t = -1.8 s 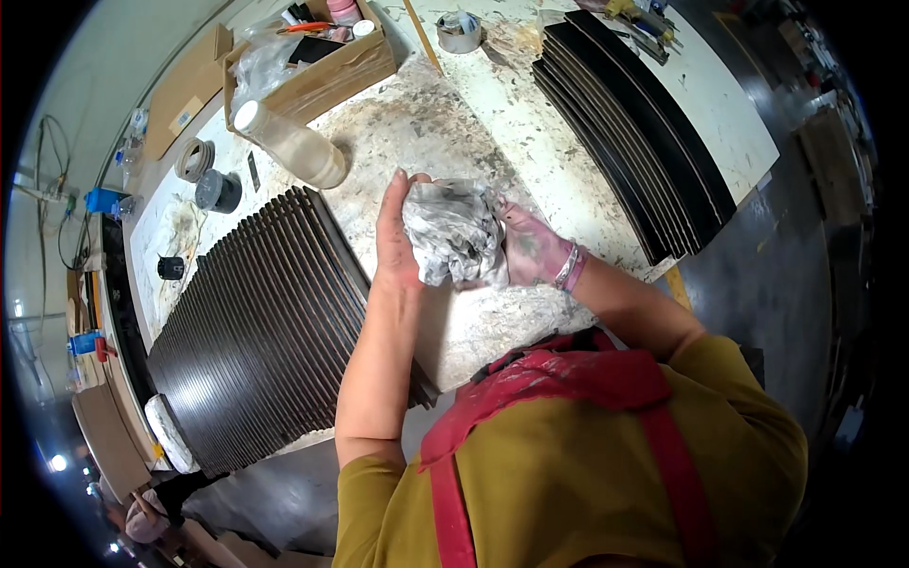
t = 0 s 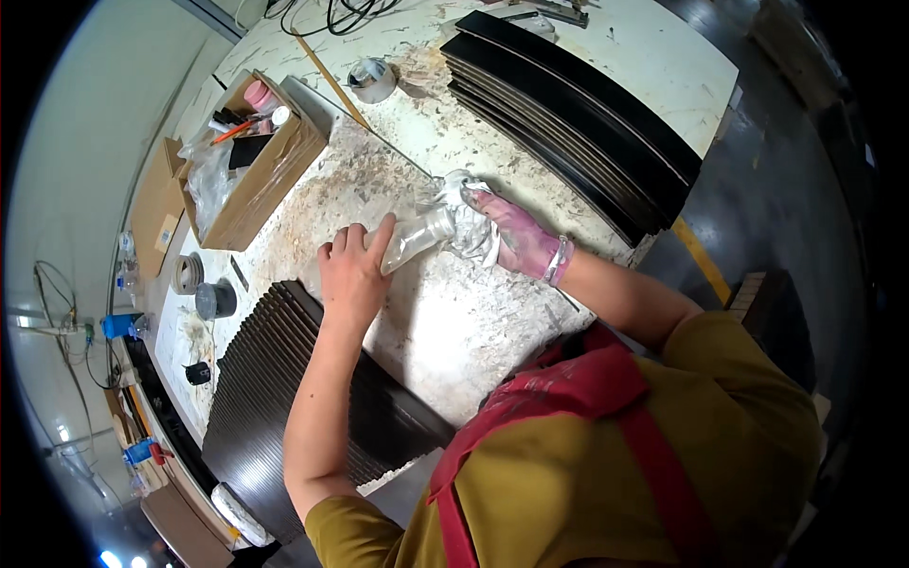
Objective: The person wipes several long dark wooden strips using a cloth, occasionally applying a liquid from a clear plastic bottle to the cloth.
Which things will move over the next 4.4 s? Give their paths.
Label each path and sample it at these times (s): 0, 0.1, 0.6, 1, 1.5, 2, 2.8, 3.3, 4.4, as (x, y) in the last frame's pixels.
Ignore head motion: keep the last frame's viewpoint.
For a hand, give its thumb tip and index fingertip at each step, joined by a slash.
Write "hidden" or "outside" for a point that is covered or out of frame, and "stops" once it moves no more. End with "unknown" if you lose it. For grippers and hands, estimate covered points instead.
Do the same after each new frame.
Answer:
stained white cloth: (466, 217) (467, 218) (452, 220) (456, 238) (437, 230) (401, 219) (405, 256) (419, 206) (366, 244)
clear plastic bottle with white cap: (391, 247) (370, 252) (325, 270) (341, 261) (323, 253) (241, 239) (252, 237) stops
long dark wooden strip: (372, 368) (372, 368) (372, 368) (372, 368) (372, 368) (372, 368) (350, 327) (407, 301) (412, 286)
left hand: (382, 269)/(387, 215) (371, 273)/(386, 218) (335, 264)/(358, 228) (349, 255)/(377, 220) (333, 254)/(348, 217) (255, 234)/(229, 234) (405, 389)/(377, 365) (466, 371)/(405, 381) (478, 377)/(419, 390)
right hand: (465, 189)/(442, 193) (463, 191)/(439, 195) (460, 194)/(441, 196) (454, 203)/(429, 211) (440, 186)/(405, 198) (417, 181)/(383, 197) (416, 214)/(386, 236) (426, 165)/(400, 180) (373, 251)/(371, 249)

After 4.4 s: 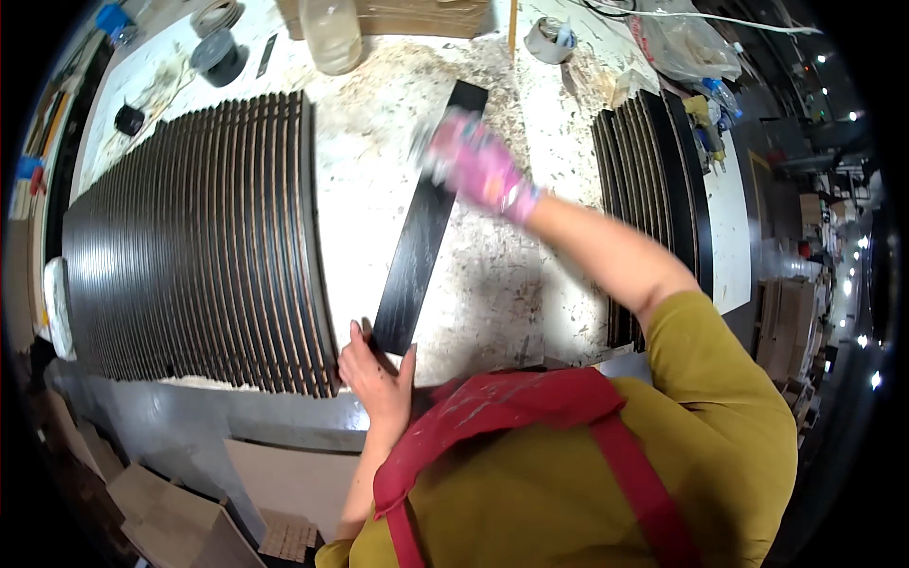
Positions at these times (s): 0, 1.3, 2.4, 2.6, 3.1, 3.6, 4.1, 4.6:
stained white cloth: (430, 146) (405, 125) (400, 292) (408, 224) (390, 344) (434, 286) (638, 346) (621, 356)
long dark wooden strip: (426, 220) (407, 242) (410, 249) (405, 255) (407, 266) (439, 250) (516, 227) (607, 230)
left hand: (409, 350)/(351, 323) (368, 372)/(402, 366) (359, 354)/(399, 345) (363, 351)/(405, 343) (370, 355)/(416, 337) (405, 333)/(450, 324) (512, 317)/(467, 258) (583, 342)/(591, 283)
right hand: (432, 158)/(427, 154) (411, 146)/(404, 141) (425, 313)/(388, 308) (439, 251)/(406, 226) (409, 374)/(378, 351) (452, 309)/(433, 279) (632, 365)/(640, 335) (616, 379)/(620, 344)

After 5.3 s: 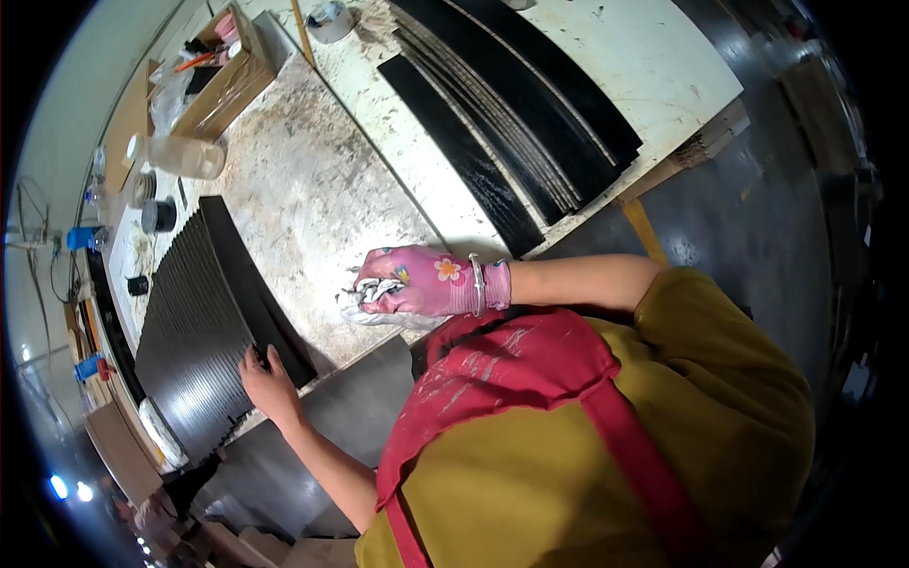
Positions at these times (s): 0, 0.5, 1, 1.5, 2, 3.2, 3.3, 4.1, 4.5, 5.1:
stained white cloth: (369, 298) (308, 310) (293, 271) (288, 126) (286, 259) (288, 163) (286, 196) (323, 295) (296, 207) (297, 184)
long dark wooden strip: (244, 291) (332, 269) (346, 287) (341, 270) (324, 259) (332, 238) (332, 241) (338, 231) (344, 232) (347, 234)
left hand: (271, 349)/(255, 347) (341, 346)/(369, 329) (339, 358)/(374, 350) (333, 349)/(367, 339) (316, 320)/(340, 302) (362, 338)/(322, 333) (361, 337)/(321, 333) (367, 336)/(314, 338) (371, 335)/(325, 327) (372, 340)/(329, 335)
right hand: (369, 314)/(361, 280) (342, 327)/(303, 319) (295, 261)/(288, 264) (283, 131)/(286, 121) (321, 300)/(298, 290) (302, 178)/(296, 168) (298, 202)/(289, 194) (328, 293)/(317, 289) (300, 218)/(303, 213) (310, 181)/(290, 174)

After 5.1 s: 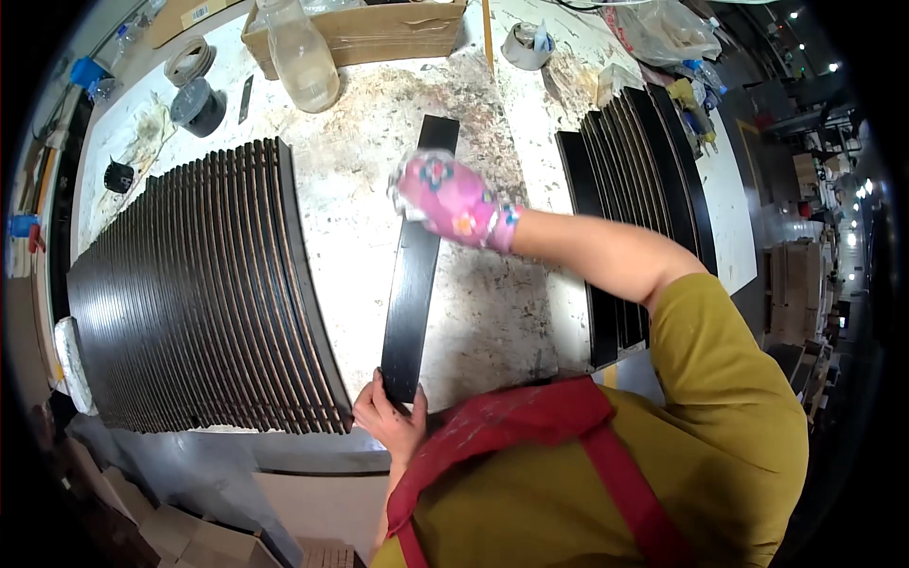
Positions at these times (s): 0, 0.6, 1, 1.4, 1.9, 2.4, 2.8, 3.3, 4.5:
stained white cloth: (408, 185) (441, 92) (398, 382) (498, 188) (510, 202) (480, 217) (486, 223) (500, 199) (390, 363)
clear plastic bottle with white cap: (301, 60) (301, 60) (301, 60) (301, 60) (353, 59) (358, 158) (364, 167) (314, 78) (321, 114)
long dark wooden strip: (416, 261) (413, 250) (400, 251) (410, 254) stops
left hand: (416, 390)/(374, 373) (414, 389)/(374, 372) (410, 391)/(369, 370) (286, 202)/(229, 168) (351, 94)/(328, 40) (320, 165)/(391, 120) (331, 172)/(406, 132) (341, 103)/(306, 66) (420, 377)/(357, 386)
right hand: (424, 190)/(407, 169) (440, 110)/(440, 91) (416, 398)/(401, 383) (538, 164)/(501, 160) (545, 208)/(516, 189) (505, 200)/(478, 188) (503, 205)/(477, 195) (538, 181)/(508, 168) (413, 365)/(386, 355)

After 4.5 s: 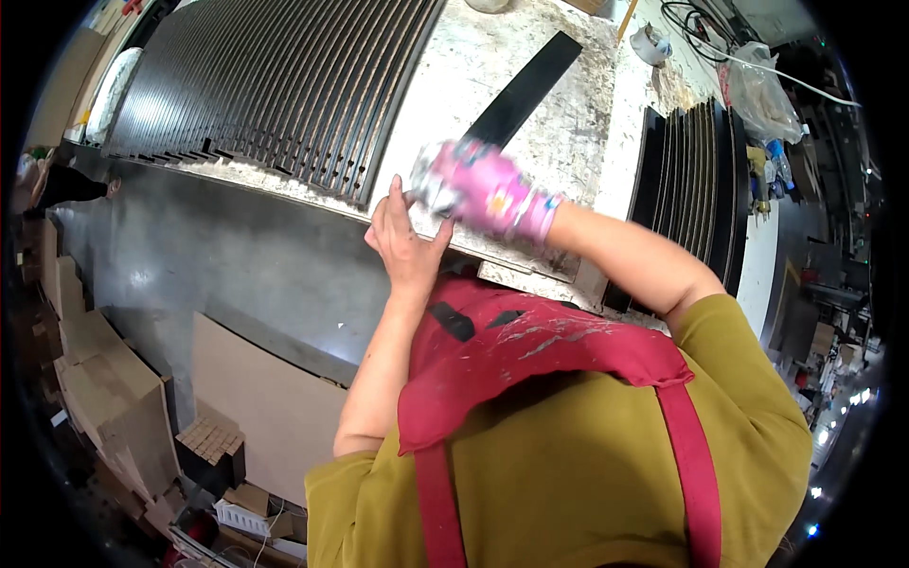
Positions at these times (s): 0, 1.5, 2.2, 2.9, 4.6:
stained white cloth: (433, 180) (515, 83) (493, 113) (513, 67) (602, 52)
long dark wooden strip: (494, 128) (495, 136) (500, 128) (494, 124) (511, 95)
left hand: (445, 221)/(392, 179) (444, 230)/(423, 187) (463, 226)/(434, 161) (458, 203)/(453, 151) (464, 185)/(445, 134)
right hand: (452, 195)/(435, 170) (510, 109)/(519, 89) (505, 126)/(501, 108) (506, 75)/(509, 69) (608, 43)/(601, 38)

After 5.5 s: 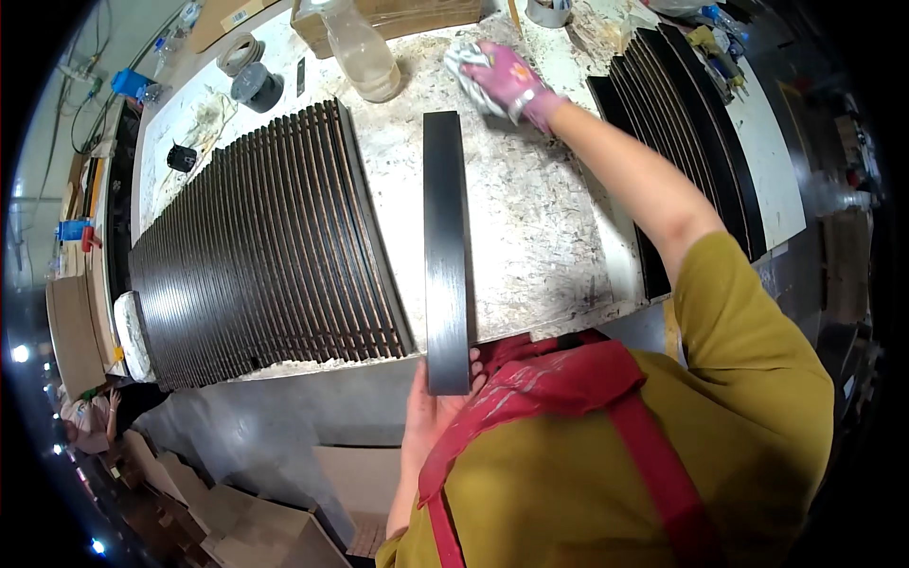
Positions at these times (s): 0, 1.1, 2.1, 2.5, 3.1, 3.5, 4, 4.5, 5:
stained white cloth: (476, 77) (646, 300) (662, 301) (657, 287) (610, 290) (595, 159) (442, 311) (475, 138) (468, 151)
long dark wooden strip: (446, 248) (675, 189) (678, 175) (645, 221) stops
long dark wooden strip: (376, 227) (376, 227) (376, 227) (376, 227) (399, 254) (477, 207) (468, 217) (470, 219) (472, 208)
left hand: (424, 356)/(460, 344) (625, 244)/(617, 237) (639, 255)/(657, 231) (428, 191)/(389, 150) (387, 286)/(381, 278) (461, 296)/(418, 266) (467, 317)/(405, 299) (465, 322)/(413, 299) (463, 325)/(428, 300)
right hand: (457, 77)/(465, 65) (640, 339)/(647, 293) (657, 328)/(668, 296) (660, 312)/(667, 280) (613, 300)/(608, 264) (588, 149)/(580, 119) (459, 292)/(441, 286) (476, 171)/(467, 157) (474, 160)/(466, 144)

